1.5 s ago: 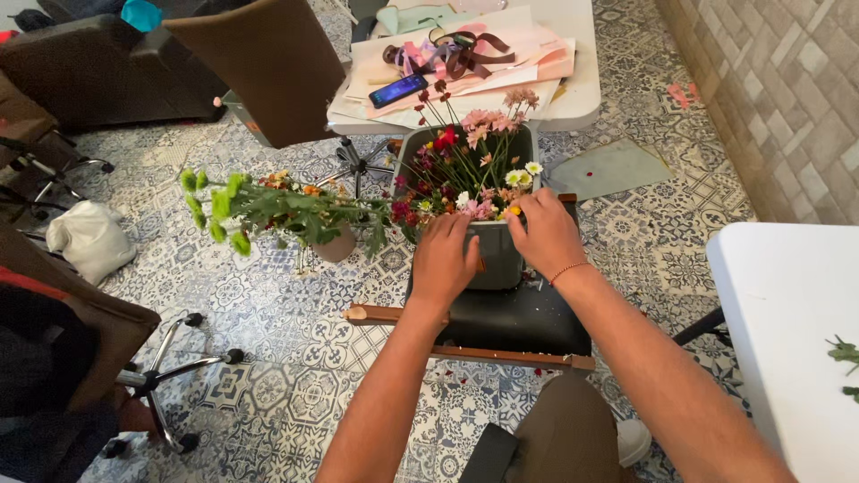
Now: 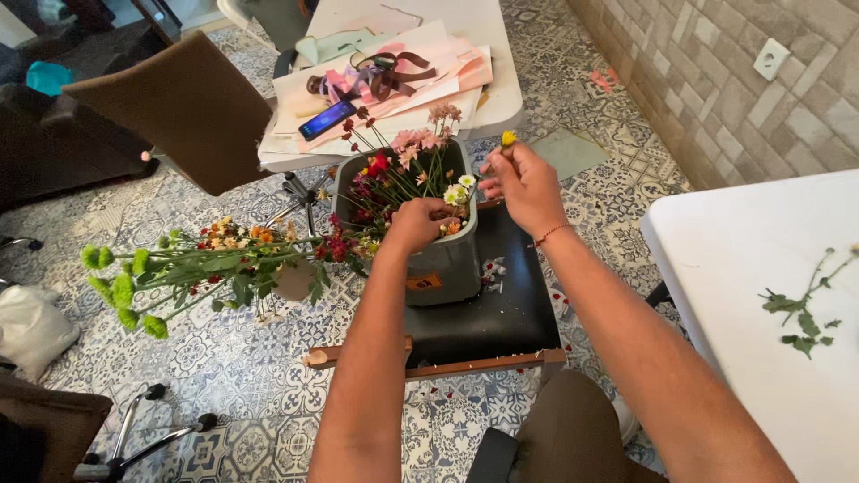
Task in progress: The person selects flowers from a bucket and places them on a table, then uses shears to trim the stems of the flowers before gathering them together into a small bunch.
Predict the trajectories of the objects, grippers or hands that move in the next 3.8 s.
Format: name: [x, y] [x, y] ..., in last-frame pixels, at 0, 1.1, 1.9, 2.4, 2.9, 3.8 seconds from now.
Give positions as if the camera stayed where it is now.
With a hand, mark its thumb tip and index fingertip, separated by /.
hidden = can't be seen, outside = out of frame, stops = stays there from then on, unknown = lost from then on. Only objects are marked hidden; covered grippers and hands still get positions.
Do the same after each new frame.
small yellow flower stem: [506, 142] [468, 160] [454, 152] [476, 146] [463, 147] [492, 163]
left hand: [456, 218]/[456, 208] [389, 218]/[389, 218] [393, 189]/[401, 185] [365, 203]/[345, 161] [332, 166]/[336, 153] [408, 177]/[412, 179]
right hand: [495, 154]/[488, 159] [464, 208]/[474, 214] [404, 208]/[409, 210] [419, 191]/[427, 205] [413, 218]/[396, 199] [451, 193]/[432, 195]

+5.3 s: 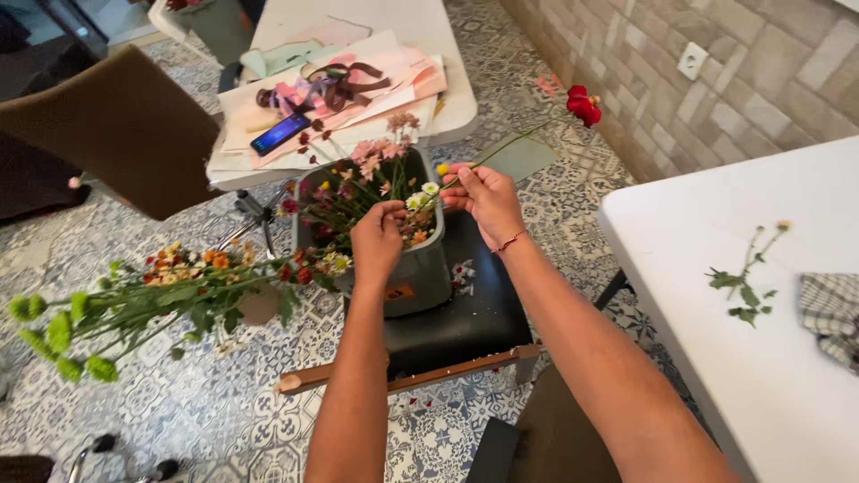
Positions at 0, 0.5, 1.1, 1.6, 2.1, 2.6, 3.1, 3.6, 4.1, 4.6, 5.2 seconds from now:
red carnation stem: [517, 137] [583, 147] outside outside outside outside outside outside outside outside outside
left hand: [387, 217]/[402, 205] [439, 200]/[451, 192] [759, 323]/[768, 319] outside outside outside outside outside outside outside outside
right hand: [462, 166]/[449, 168] [539, 168]/[523, 167] [837, 307]/[808, 293] outside outside outside outside outside outside outside outside

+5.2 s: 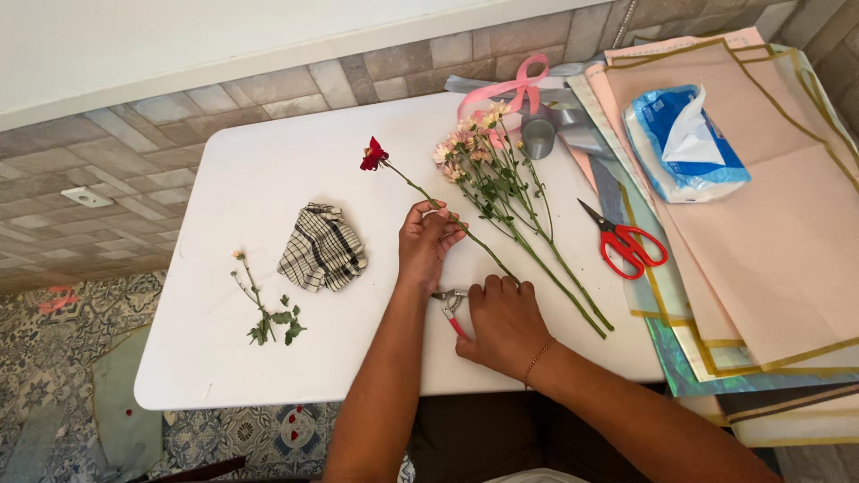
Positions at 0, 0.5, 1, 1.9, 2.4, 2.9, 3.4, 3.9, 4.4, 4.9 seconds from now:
red carnation stem: [444, 211] [436, 213] [442, 214] [442, 212] [445, 212] [443, 210] [435, 202] [438, 203] [451, 213] [470, 224]
red-handled pruning shears: [458, 306] [517, 273] [524, 265] [527, 267] [529, 270] [524, 279] [525, 281] [538, 253] [588, 221] [606, 226]
left hand: [444, 210]/[443, 204] [431, 207]/[429, 202] [439, 210]/[438, 203] [442, 208]/[439, 202] [441, 208]/[439, 202] [442, 210]/[443, 202] [440, 210]/[443, 198] [441, 211]/[445, 200] [454, 215]/[453, 207] [475, 234]/[471, 221]
right hand: [457, 337]/[479, 295] [523, 303]/[522, 272] [528, 279]/[527, 241] [526, 280]/[529, 258] [527, 284]/[531, 261] [525, 293]/[528, 269] [528, 296]/[528, 262] [536, 271]/[546, 239] [577, 236]/[615, 222] [480, 223]/[480, 211]

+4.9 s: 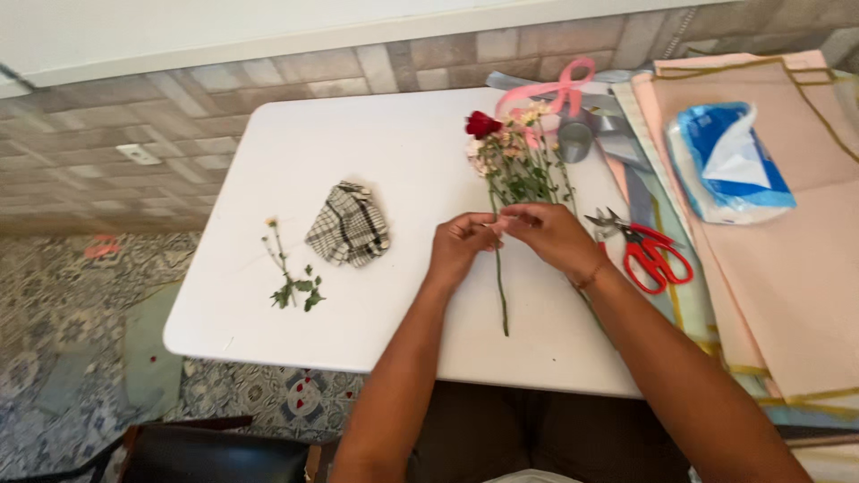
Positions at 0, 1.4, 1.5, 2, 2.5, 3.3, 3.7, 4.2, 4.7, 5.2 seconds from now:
red carnation stem: [495, 219] [482, 183] [481, 183] [494, 192] [490, 209] [553, 216] [540, 212] [539, 221] stops
pale pink flower bunch: [528, 181] [528, 181] [528, 181] [528, 181] [528, 181] [528, 181] [568, 189] [559, 200] [561, 195] [568, 199]
checkered cloth: [348, 225] [468, 258] [467, 263] [450, 318] [392, 259] [355, 238] stops
left hand: [499, 229]/[497, 216] [465, 255]/[451, 251] [461, 262]/[448, 262] [439, 310]/[431, 312] [391, 267]/[380, 250] [484, 234]/[470, 219] [537, 229]/[528, 232] [544, 242]/[539, 242] [553, 245]/[549, 246] [552, 248]/[544, 253]
right hand: [505, 219]/[506, 208] [470, 186]/[466, 196] [471, 185]/[467, 196] [495, 168]/[487, 174] [484, 196]/[484, 202] [543, 213]/[551, 210] [558, 228]/[569, 221] [569, 269]/[570, 260] [554, 268]/[553, 261] [555, 271]/[554, 263]

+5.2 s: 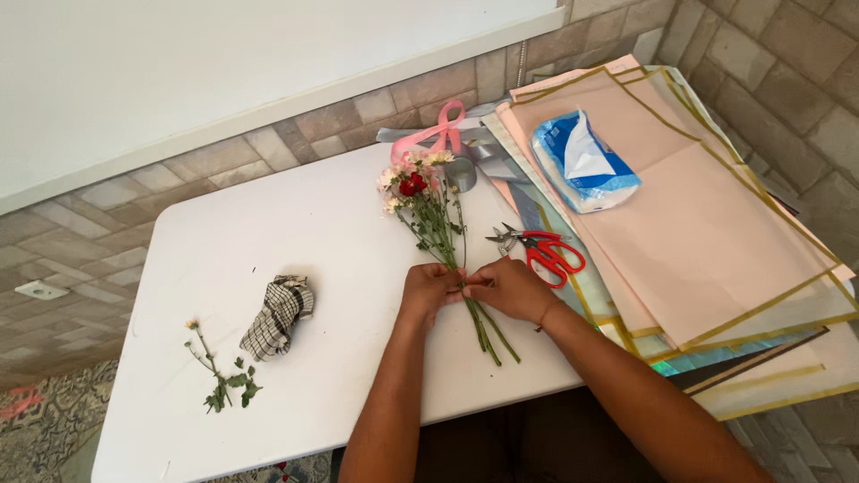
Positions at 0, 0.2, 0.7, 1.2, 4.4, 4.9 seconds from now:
red carnation stem: [447, 255] [441, 255] [443, 256] [434, 257] [391, 264] [420, 244]
pale pink flower bunch: [438, 232] [431, 232] [430, 234] [416, 240] [336, 296] [367, 271]
left hand: [466, 271]/[462, 278] [465, 269]/[460, 276] [465, 268]/[458, 274] [460, 276]/[451, 274] [434, 301]/[422, 285] [462, 296]/[445, 271]
right hand: [470, 292]/[470, 285] [482, 291]/[484, 284] [459, 294]/[467, 287] [466, 256]/[468, 257] unknown

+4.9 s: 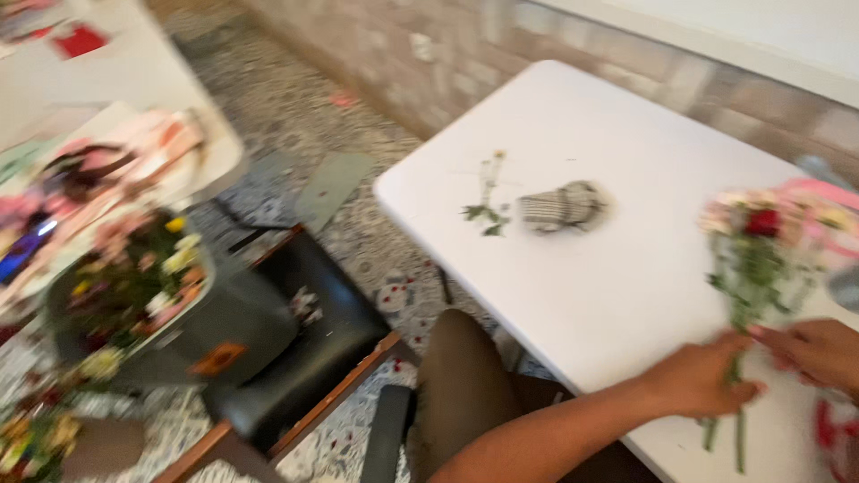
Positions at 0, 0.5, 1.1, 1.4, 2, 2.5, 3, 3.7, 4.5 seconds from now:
white daisy sprig: [181, 255] [181, 255] [181, 255] [181, 255] [181, 255] [127, 259] [96, 259] [140, 259] [83, 255]
left hand: [757, 383]/[752, 343] [483, 323]/[490, 307] [230, 327]/[229, 317] [166, 306]/[163, 294] [192, 268]/[180, 257] [177, 268]/[174, 259] [140, 266]/[133, 263] [200, 260]/[200, 263] [163, 263]/[168, 259]
right hand: [743, 320]/[766, 358] [589, 254]/[599, 260] [354, 314]/[364, 307] [251, 297]/[260, 293] [311, 296]/[315, 295] [328, 293]/[332, 292] [333, 289]/[334, 290] [337, 289]/[337, 290] [331, 293]/[332, 294]

